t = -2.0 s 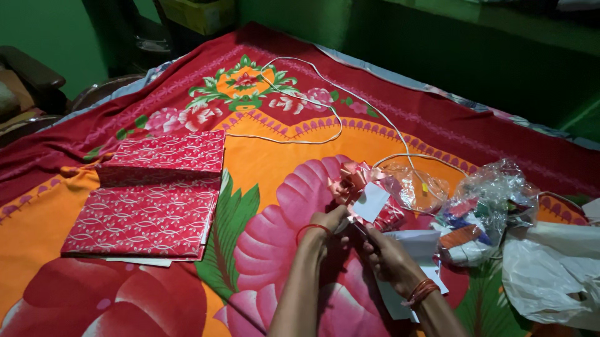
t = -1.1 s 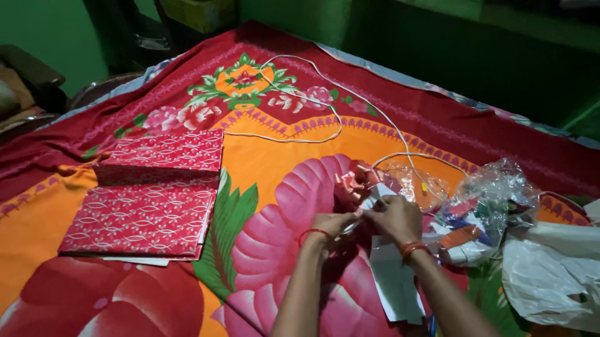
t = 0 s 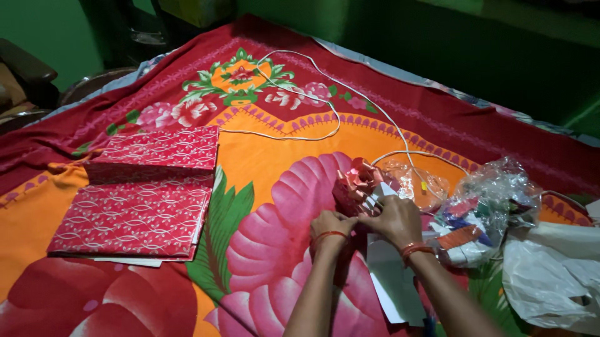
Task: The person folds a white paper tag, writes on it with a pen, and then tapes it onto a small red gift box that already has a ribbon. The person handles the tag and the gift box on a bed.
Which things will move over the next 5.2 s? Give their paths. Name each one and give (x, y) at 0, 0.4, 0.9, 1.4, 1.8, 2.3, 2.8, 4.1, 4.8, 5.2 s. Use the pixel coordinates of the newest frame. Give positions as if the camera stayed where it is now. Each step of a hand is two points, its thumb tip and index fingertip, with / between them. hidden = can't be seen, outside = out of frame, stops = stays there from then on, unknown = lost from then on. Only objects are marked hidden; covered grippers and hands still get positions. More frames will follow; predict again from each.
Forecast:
metal thread snips: hidden hidden (368, 232) (357, 221) (356, 221) (356, 220) (355, 217) (367, 281) stops
left hand: (357, 217)/(347, 220) (352, 219)/(346, 226) (353, 218)/(353, 225) (349, 212)/(350, 219) (347, 210)/(344, 219) (346, 210)/(343, 218) (347, 211)/(339, 218) (378, 224)/(374, 221) (386, 214)/(383, 217) (385, 212)/(381, 213)
right hand: (361, 216)/(380, 216) (359, 217)/(378, 213) (378, 231)/(382, 262) (364, 219)/(368, 248) (359, 215)/(362, 240) (358, 214)/(366, 239) (358, 210)/(365, 235) (383, 215)/(379, 229) (402, 205)/(394, 215) (395, 208)/(385, 211)

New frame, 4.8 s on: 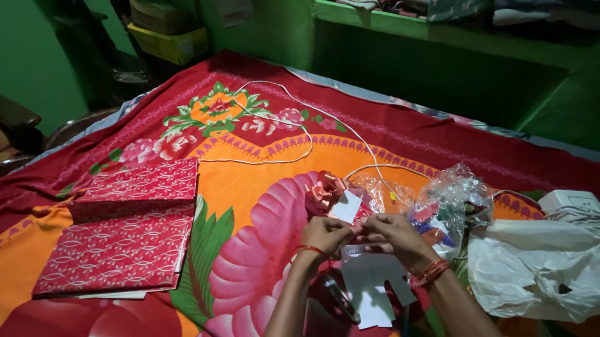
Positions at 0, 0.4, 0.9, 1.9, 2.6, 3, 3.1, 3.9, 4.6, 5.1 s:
red gift box with ribbon bow: (335, 201) (335, 201) (335, 201) (343, 208) (342, 202) (341, 202) (341, 202) (342, 204) (318, 222) (316, 228)
small white paper tag: (346, 206) (346, 206) (346, 206) (348, 204) (344, 206) (344, 206) (344, 206) (346, 206) (325, 221) (324, 229)
left hand: (351, 229)/(351, 232) (351, 227)/(350, 228) (351, 222)/(349, 227) (336, 194)/(339, 193) (331, 191)/(311, 198) (332, 188)/(299, 190) (333, 187)/(299, 191) (329, 195)/(301, 194) (314, 218)/(283, 221) (305, 225)/(285, 238)
right hand: (366, 220)/(361, 229) (358, 223)/(352, 226) (360, 223)/(359, 228) (361, 184)/(361, 191) (352, 189)/(350, 190) (346, 189)/(349, 190) (345, 190)/(349, 191) (354, 192)/(359, 193) (326, 205)/(328, 210) (329, 215)/(332, 205)

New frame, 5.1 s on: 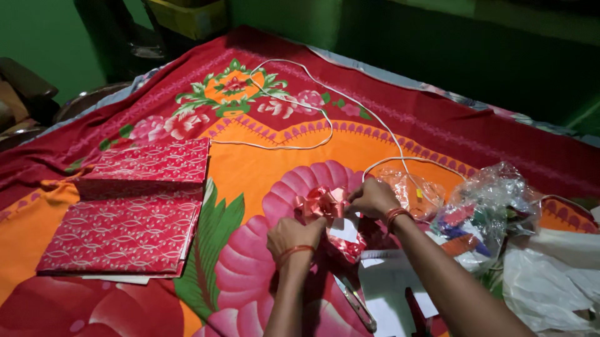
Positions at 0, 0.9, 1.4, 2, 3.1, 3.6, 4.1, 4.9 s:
small clear tape roll: hidden hidden (313, 235) hidden (308, 260) (298, 317) (299, 305) (294, 314)
metal thread snips: (355, 303) (355, 303) (333, 234) (328, 230) (326, 249) (334, 290) outside outside
left hand: (322, 221)/(299, 232) (318, 222)/(306, 225) (318, 218)/(317, 228) (315, 215)/(312, 231) (309, 241)/(310, 248) (299, 285)/(291, 292) (295, 278)/(286, 276) (291, 272)/(289, 265)
right hand: (347, 211)/(351, 199) (353, 293)/(354, 289) (337, 222)/(351, 254) (333, 223)/(335, 246) (333, 242)/(354, 269) (301, 300)/(312, 286) (299, 303)/(303, 293) (322, 279)/(331, 263)

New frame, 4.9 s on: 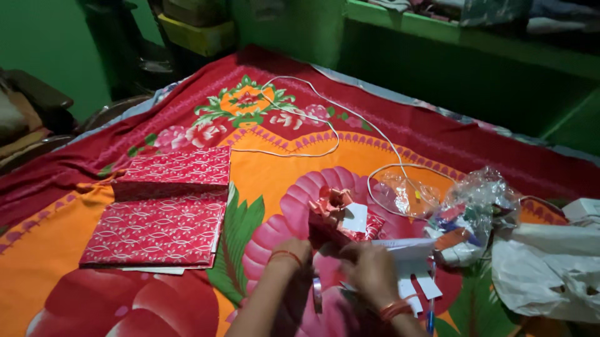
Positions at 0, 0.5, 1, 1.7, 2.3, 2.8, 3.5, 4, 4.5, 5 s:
red gift box with ribbon bow: (345, 219) (344, 224) (347, 223) (358, 219) (355, 223) (355, 223) (356, 217) (358, 214) (355, 210) (363, 214)
small white paper tag: (354, 217) (349, 225) (352, 224) (363, 220) (364, 223) (364, 223) (365, 216) (368, 213) (368, 210) (368, 217)
pen with blue cap: (432, 298) (432, 298) (432, 298) (428, 302) (456, 238) (435, 213) (404, 211) (383, 209) (385, 218) (402, 183)
folded white paper sheet with cutouts: (409, 267) (409, 267) (409, 267) (409, 267) (415, 274) (403, 283) stops
left hand: (309, 264)/(306, 259) (345, 224)/(313, 225) (346, 231)/(318, 227) (356, 229)/(349, 219) (415, 281)/(413, 276) (412, 235)/(403, 235) (367, 223)/(368, 215) (367, 221)/(366, 218) (374, 223)/(376, 219) (361, 224)/(357, 215)
right hand: (338, 266)/(345, 253) (361, 219)/(369, 224) (417, 220)/(422, 220) (428, 273)/(436, 276) (466, 226)/(472, 229) (429, 204)/(430, 214) (402, 191)/(407, 208) (386, 217)/(381, 208) (388, 225)/(379, 217) (404, 195)/(403, 197)

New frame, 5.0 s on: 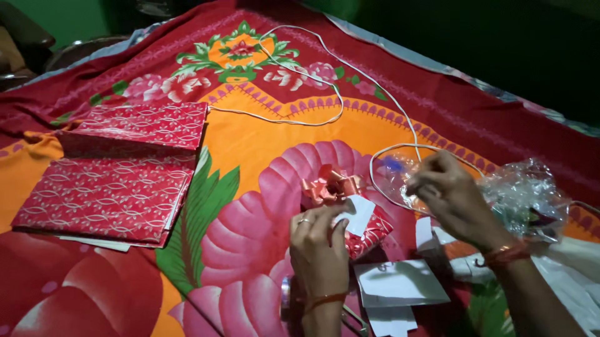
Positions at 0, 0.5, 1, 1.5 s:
red gift box with ribbon bow: (349, 212) (339, 210) (336, 198) (342, 190)
small white paper tag: (356, 214) (355, 216) (352, 207) (353, 203)
pen with blue cap: (409, 176) (405, 232) (400, 221) (404, 207)
left hand: (346, 223)/(342, 211) (342, 230)/(336, 215) (342, 220)/(336, 205) (344, 219)/(336, 200)
right hand: (409, 190)/(408, 191) (360, 210)/(365, 216) stops

